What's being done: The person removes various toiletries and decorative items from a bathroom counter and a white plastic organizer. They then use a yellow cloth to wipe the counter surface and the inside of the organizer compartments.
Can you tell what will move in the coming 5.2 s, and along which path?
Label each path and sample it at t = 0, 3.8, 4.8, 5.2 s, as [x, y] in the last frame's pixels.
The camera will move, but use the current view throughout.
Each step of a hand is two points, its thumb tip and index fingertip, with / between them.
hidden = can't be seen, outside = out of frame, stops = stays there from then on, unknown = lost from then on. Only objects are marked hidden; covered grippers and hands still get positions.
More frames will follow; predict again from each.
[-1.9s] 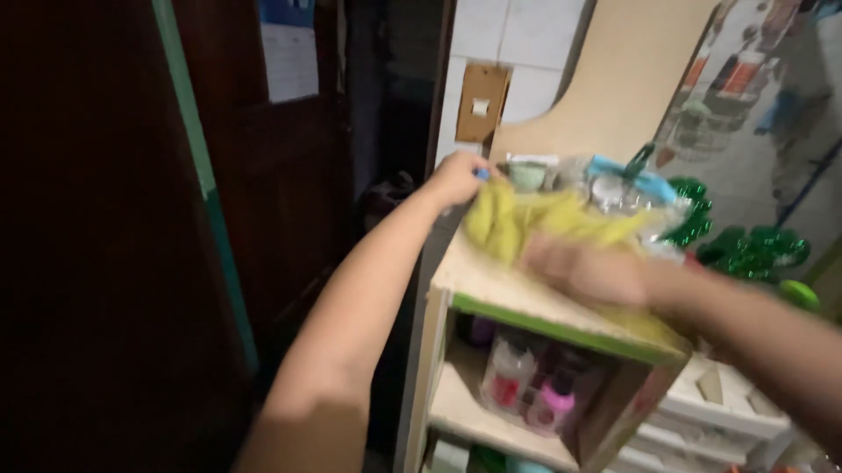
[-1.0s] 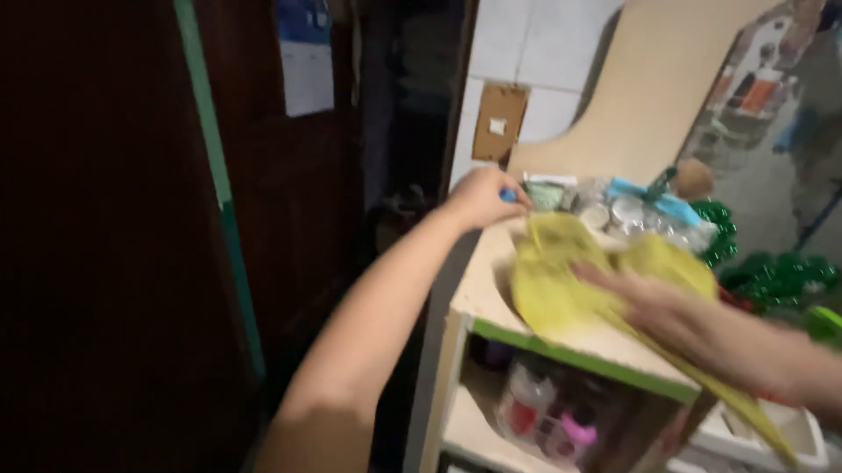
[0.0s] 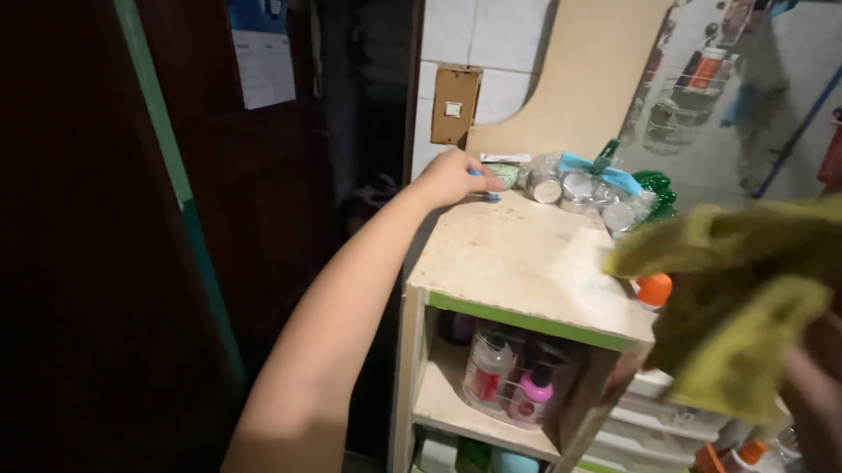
yellow cloth: [743, 296] outside outside [755, 471]
blue clothespin: [475, 172] hidden [569, 148] [569, 148]
round pink perfume bottle: hidden [666, 324] [594, 315] [683, 355]
left hand: [500, 189]/[491, 184] [784, 181]/[765, 167] [595, 293]/[589, 292] [706, 373]/[673, 356]
right hand: [780, 278]/[757, 224] outside outside/[702, 460] outside/[788, 438]

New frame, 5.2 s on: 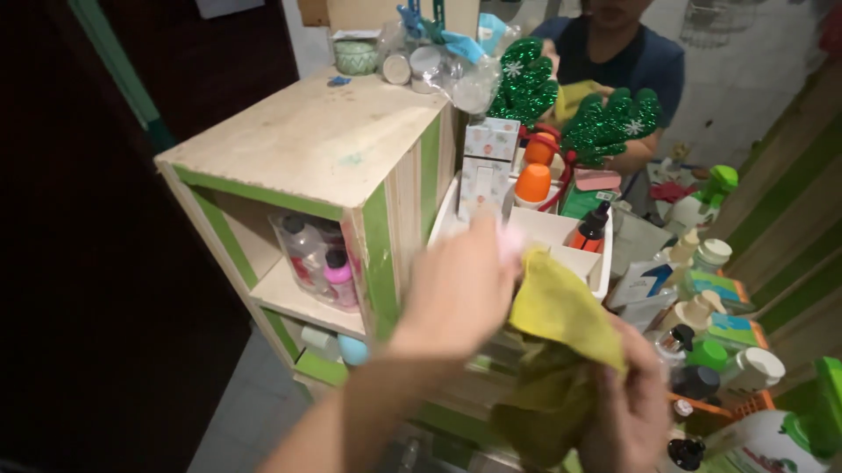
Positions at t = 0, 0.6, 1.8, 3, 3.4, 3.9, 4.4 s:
yellow cloth: [555, 355] [509, 447] outside outside outside outside [676, 450]
round pink perfume bottle: [508, 246] [500, 375] outside outside outside outside outside
left hand: [515, 261]/[490, 245] [519, 401]/[493, 362] outside outside outside outside [505, 190]/[457, 162]
right hand: [601, 362]/[599, 327] [550, 371]/[531, 378] outside outside outside outside [748, 420]/[723, 416]

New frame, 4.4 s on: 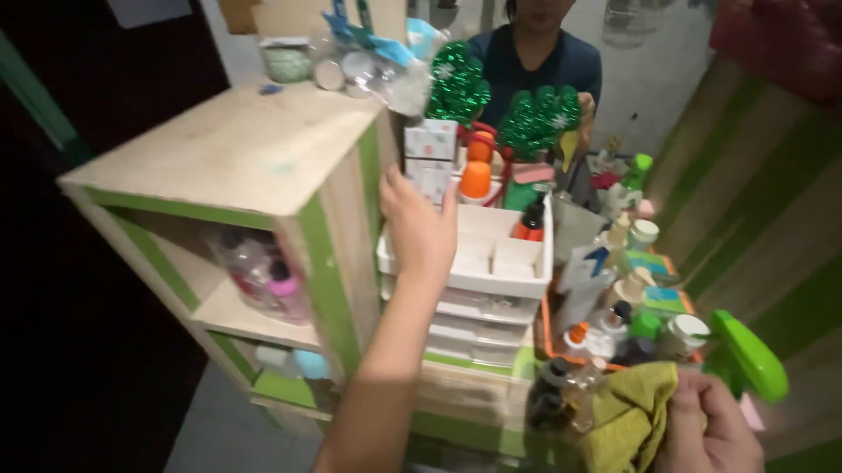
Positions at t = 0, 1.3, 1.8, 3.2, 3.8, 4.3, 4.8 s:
yellow cloth: [629, 418] [386, 189] [542, 238] outside outside outside outside
tall white patterned box: [429, 160] [432, 235] [451, 231] outside outside [475, 388] [535, 376]
left hand: [456, 190]/[407, 166] [425, 238]/[387, 193] [449, 266]/[377, 201] outside/[692, 472] outside [512, 412]/[479, 387] [561, 409]/[508, 361]
right hand: [685, 381]/[665, 380] [408, 196]/[401, 170] [540, 240]/[539, 226] outside outside outside outside

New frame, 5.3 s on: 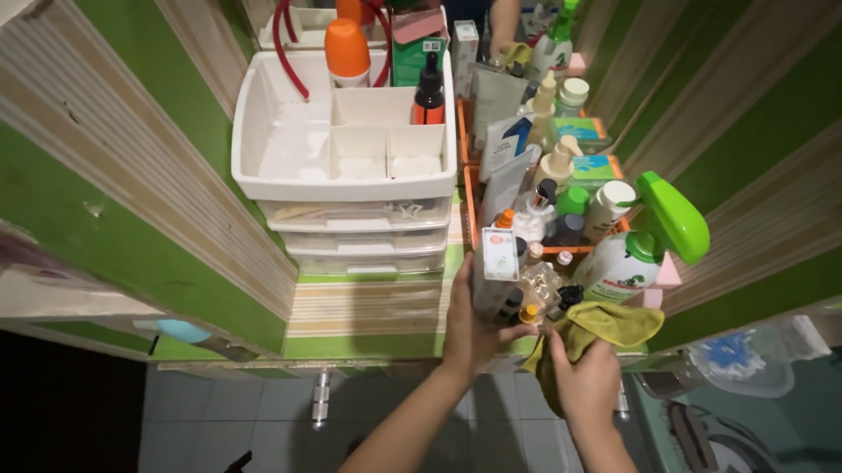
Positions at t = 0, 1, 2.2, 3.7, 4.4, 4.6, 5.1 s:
yellow cloth: [592, 339] [592, 330] [331, 195] [793, 435] outside outside [545, 432]
green antler headband: [292, 55] [292, 55] outside outside outside outside outside
left hand: [539, 333]/[469, 256] [446, 329]/[430, 274] [320, 268]/[303, 186] [710, 416]/[737, 315] outside outside/[722, 456] [516, 443]/[533, 400]
right hand: [548, 333]/[586, 331] [608, 336]/[644, 280] outside outside outside outside outside

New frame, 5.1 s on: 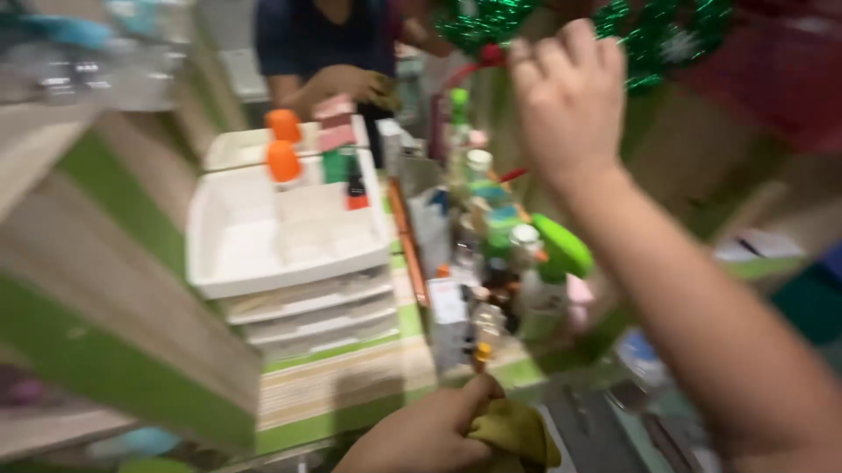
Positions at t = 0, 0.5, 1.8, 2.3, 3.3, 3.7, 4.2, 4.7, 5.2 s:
yellow cloth: [513, 434] [404, 432] [332, 390] [309, 349] [284, 377] [275, 358] [308, 421] [367, 380] [378, 397]
green antler headband: [566, 39] [497, 132] [410, 207] stops
small green and pink box: [338, 154] [338, 154] [338, 154] [332, 153] [446, 266] [357, 366] [311, 360] [334, 350] [353, 365]
left hand: [490, 449]/[499, 410] [380, 450]/[394, 405] [328, 388]/[334, 354] [298, 378]/[299, 327] [271, 378]/[273, 331] [289, 378]/[261, 331] [315, 450]/[272, 411] [313, 360]/[302, 336] [333, 373]/[318, 335]
right hand: [532, 88]/[528, 58] [521, 161]/[523, 155] [582, 216]/[577, 193] [318, 159]/[312, 120] [464, 300]/[441, 262] [339, 384]/[333, 342] [294, 461]/[319, 383] [355, 379]/[364, 351] [358, 399]/[371, 371]

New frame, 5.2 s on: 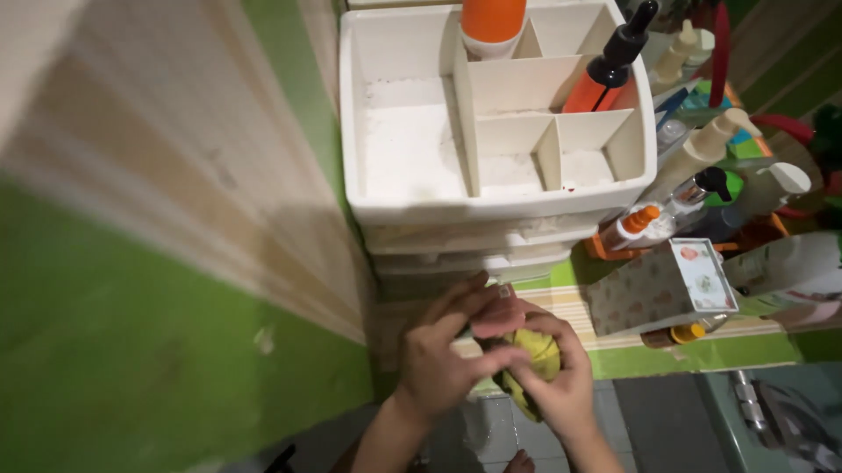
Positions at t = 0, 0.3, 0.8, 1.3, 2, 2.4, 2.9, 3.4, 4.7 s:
yellow cloth: [531, 361] [521, 353] [523, 356] [488, 331] [505, 352] [519, 374] [696, 439] [688, 441] [450, 302]
small green and pink box: [497, 315] [491, 310] [489, 315] [463, 335] [476, 330] [491, 330] [601, 290] [600, 308] [612, 369]
left hand: [517, 348]/[494, 292] [484, 317]/[471, 299] [503, 333]/[505, 302] [484, 339]/[458, 288] [490, 328]/[484, 293] [505, 317]/[483, 278] [616, 309]/[595, 270] [582, 346]/[565, 292] [546, 150]/[529, 90]
right hand: [504, 358]/[522, 327] [500, 359]/[520, 316] [499, 364]/[515, 317] [522, 318]/[520, 278] [534, 313]/[528, 294] [525, 376]/[540, 337] [711, 432]/[747, 423] [697, 436]/[721, 405] [435, 341]/[440, 313]

